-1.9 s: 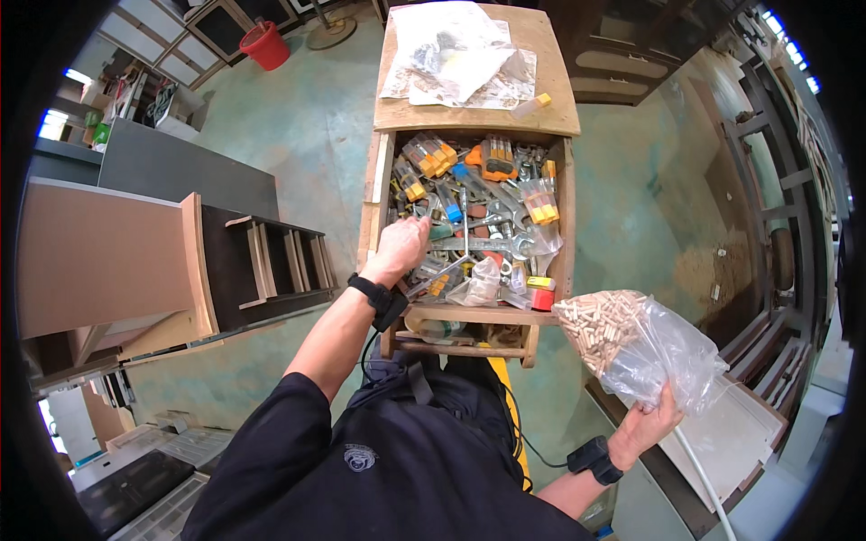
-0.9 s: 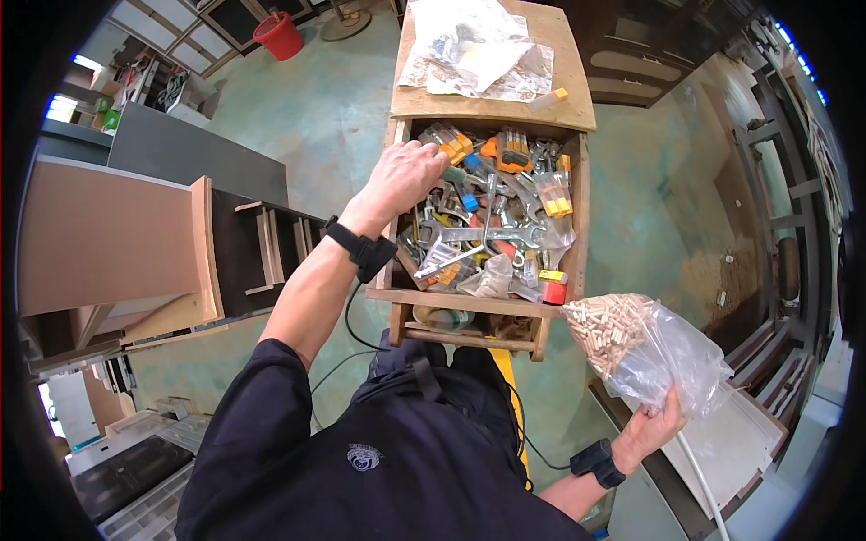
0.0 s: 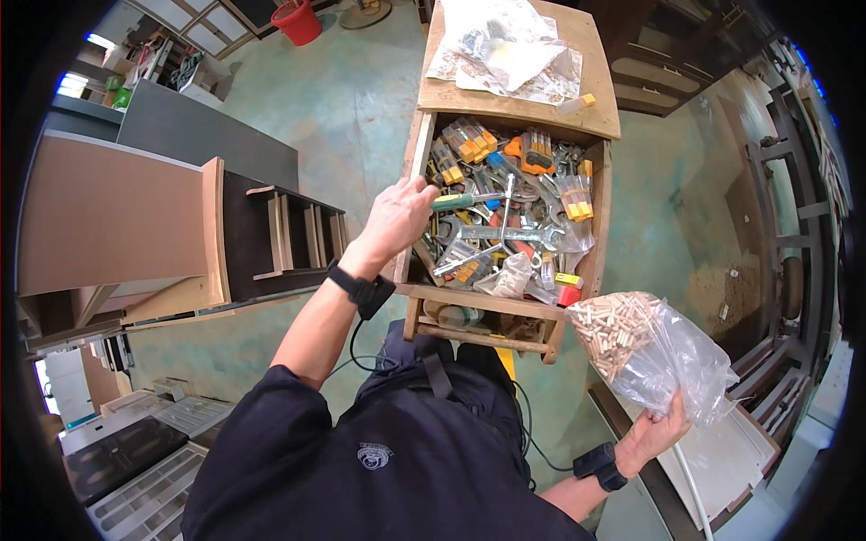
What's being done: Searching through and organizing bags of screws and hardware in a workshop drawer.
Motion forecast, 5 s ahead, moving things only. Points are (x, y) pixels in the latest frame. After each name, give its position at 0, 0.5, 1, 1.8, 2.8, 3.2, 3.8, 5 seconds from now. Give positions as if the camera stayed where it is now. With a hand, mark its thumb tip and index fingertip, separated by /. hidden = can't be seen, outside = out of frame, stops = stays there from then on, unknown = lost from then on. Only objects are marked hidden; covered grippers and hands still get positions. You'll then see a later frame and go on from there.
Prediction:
clear plastic bags of wooden dowels and screws: (649, 352) (649, 351) (647, 355) (644, 356) (643, 348) (643, 349) (640, 344) (598, 211)
large silver open-end wrench: (505, 234) (505, 234) (513, 237) (507, 233) (482, 231) (478, 231) (470, 221) (459, 223)
left hand: (430, 210)/(434, 197) (457, 255)/(458, 246) (482, 232)/(476, 232) (484, 230)/(486, 224) (476, 230)/(480, 240) (491, 227)/(494, 230) (442, 209)/(451, 198) (430, 268)/(431, 263)
right hand: (680, 393)/(695, 380) (681, 390)/(696, 376) (683, 394)/(692, 384) (676, 396)/(685, 383) (677, 388)/(688, 374) (673, 389)/(686, 374) (670, 382)/(686, 367) (667, 231)/(682, 210)

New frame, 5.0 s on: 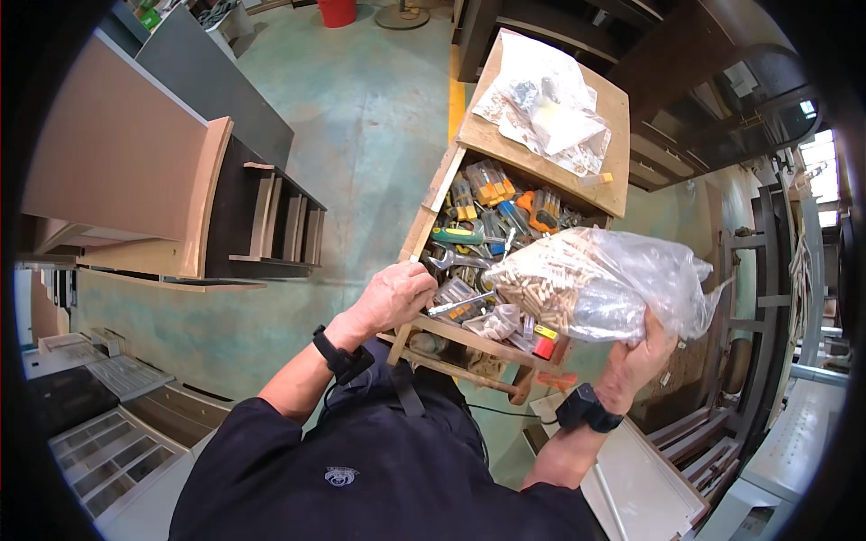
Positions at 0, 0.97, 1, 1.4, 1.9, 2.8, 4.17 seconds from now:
clear plastic bags of wooden dowels and screws: (598, 281) (532, 202) stops
left hand: (428, 295)/(430, 290) (405, 254)/(397, 241) (407, 255)/(397, 240) (407, 248)/(399, 239) (407, 247)/(403, 243) (404, 245)/(393, 234) (311, 453)/(314, 456)
right hand: (651, 309)/(665, 294) (533, 310)/(535, 293) (513, 321)/(513, 304) (431, 300)/(443, 287) (494, 296)/(492, 293) (559, 340)/(561, 328) (471, 424)/(473, 408)

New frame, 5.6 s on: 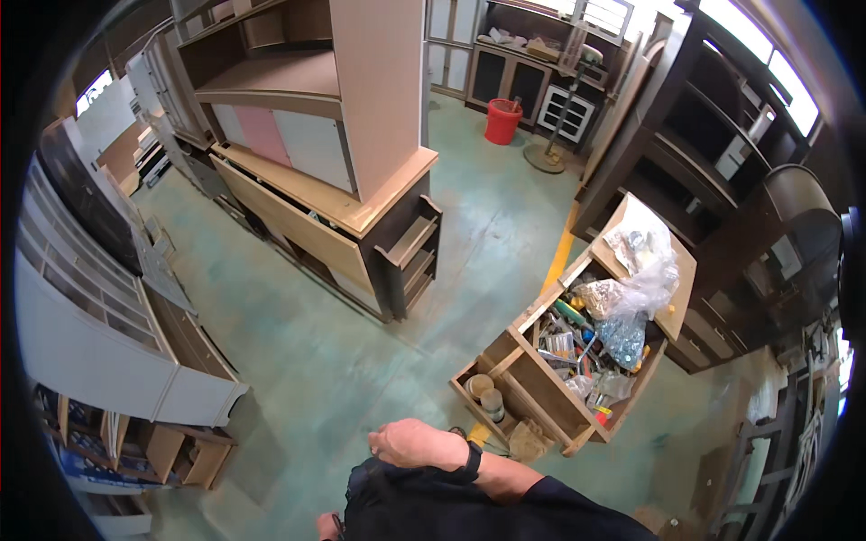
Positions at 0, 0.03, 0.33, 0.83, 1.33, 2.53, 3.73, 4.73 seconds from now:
left hand: (334, 511)/(334, 515) (331, 508)/(332, 512) (323, 481)/(323, 486) (323, 446)/(325, 446) (321, 461)/(324, 462) (319, 468)/(321, 467) (321, 467)/(323, 467) (284, 394)/(313, 387)
right hand: (384, 455)/(381, 443) (381, 456)/(378, 444) (377, 447)/(379, 436) (416, 444)/(422, 435) (413, 444)/(424, 425) (399, 449)/(408, 444) (406, 454)/(408, 449) (293, 481)/(268, 458)

